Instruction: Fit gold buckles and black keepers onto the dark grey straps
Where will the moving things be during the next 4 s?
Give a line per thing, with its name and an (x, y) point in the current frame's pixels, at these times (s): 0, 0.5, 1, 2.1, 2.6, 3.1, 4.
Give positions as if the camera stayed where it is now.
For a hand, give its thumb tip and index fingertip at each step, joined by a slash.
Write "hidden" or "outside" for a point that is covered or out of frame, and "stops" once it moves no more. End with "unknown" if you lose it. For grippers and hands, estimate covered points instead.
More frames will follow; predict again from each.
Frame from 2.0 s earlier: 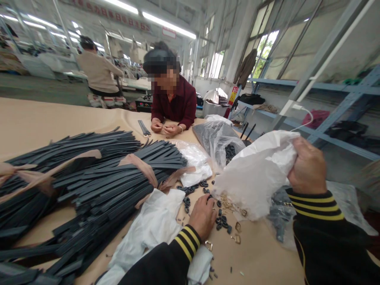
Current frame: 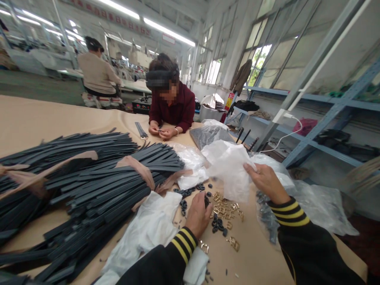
white wrapping sheet: (229, 168) (228, 184) (216, 196) (277, 190) (263, 173) (264, 173) (268, 172)
left hand: (210, 205)/(208, 194) (214, 200)/(205, 187) (211, 208)/(213, 198) (263, 175)/(263, 174) (256, 174)/(260, 175) (252, 185)/(261, 181) (200, 228)/(199, 231)
right hand: (242, 167)/(249, 178) (241, 171)/(236, 177) (214, 208)/(219, 189) (276, 189)/(269, 184) (259, 174)/(256, 173) unknown

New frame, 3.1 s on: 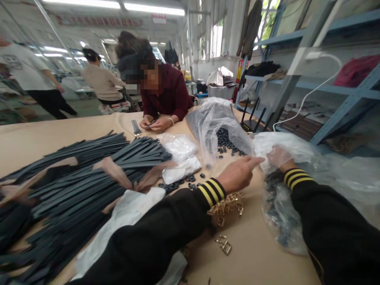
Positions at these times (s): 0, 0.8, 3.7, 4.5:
heap of gold buckles: (227, 207) (214, 197) (176, 216) (176, 216)
left hand: (246, 173)/(259, 167) (177, 229)/(178, 232) (135, 197)/(133, 189) (162, 217)/(165, 207)

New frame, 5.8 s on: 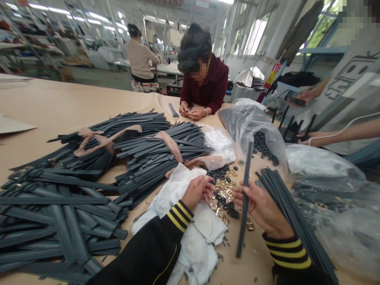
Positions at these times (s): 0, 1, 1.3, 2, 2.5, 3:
single dark grey strap: (245, 199) (263, 200) (254, 208) (240, 212) (236, 214) (232, 207)
black keeper loop: hidden hidden hidden (215, 193) (219, 194) (225, 200)
left hand: (211, 178)/(213, 182) (218, 187)/(215, 193) (218, 189)/(217, 192) (219, 187)/(216, 194) (222, 194)/(220, 188) (224, 204)/(226, 203)
right hand: (243, 189)/(241, 187) (259, 203)/(252, 202) (232, 204)/(229, 197) (230, 198)/(223, 201) (223, 199)/(221, 202) (228, 202)/(227, 207)

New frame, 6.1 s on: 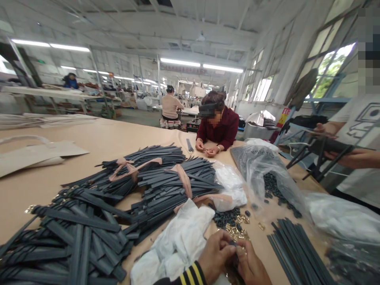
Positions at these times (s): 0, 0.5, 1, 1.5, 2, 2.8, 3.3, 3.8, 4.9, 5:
single dark grey strap: (236, 257) (242, 270) (254, 260) (249, 265) (247, 260) (243, 257) (240, 259) (241, 266) (234, 252) (233, 251)
gold buckle: hidden hidden (225, 238) (230, 259) (231, 263) (234, 271) (235, 271) (236, 273) hidden hidden
left hand: (236, 247)/(233, 245) (240, 247)/(235, 254) (225, 252)/(224, 254) (230, 258)/(233, 261) (234, 265)/(235, 270) (236, 238)/(234, 240) (232, 237)/(229, 240) (236, 244)/(233, 254) (242, 255)/(234, 267) (243, 255)/(235, 264)

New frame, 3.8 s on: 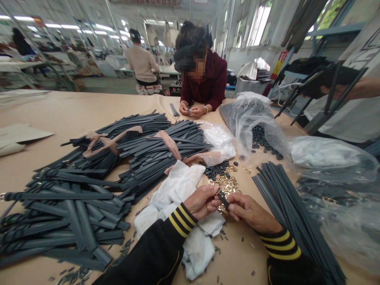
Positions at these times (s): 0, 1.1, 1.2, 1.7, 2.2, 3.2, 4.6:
single dark grey strap: (226, 203) (219, 194) (219, 194) (221, 193) (219, 192) (226, 198) (229, 203)
left hand: (221, 189)/(219, 196) (226, 195)/(220, 204) (227, 195)/(221, 202) (222, 187)/(221, 193) (225, 192)/(223, 195) (225, 193)/(227, 196) (222, 193)/(219, 198)
right hand: (228, 207)/(229, 210) (223, 199)/(226, 201) (223, 198)/(226, 195) (225, 196)/(226, 199) (224, 195)/(228, 195) (225, 193)/(229, 196) (228, 173)/(226, 173)

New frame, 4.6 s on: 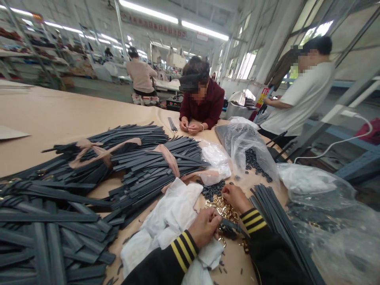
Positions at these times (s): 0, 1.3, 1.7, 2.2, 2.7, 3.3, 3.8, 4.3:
single dark grey strap: (230, 227) (219, 209) (222, 212) (226, 216) (230, 220) (238, 225) (236, 227) (228, 227)
black keeper loop: (224, 191) hidden hidden hidden hidden (211, 207) (215, 213) (219, 217)
left hand: (223, 215)/(220, 221) (216, 208)/(211, 212) unknown

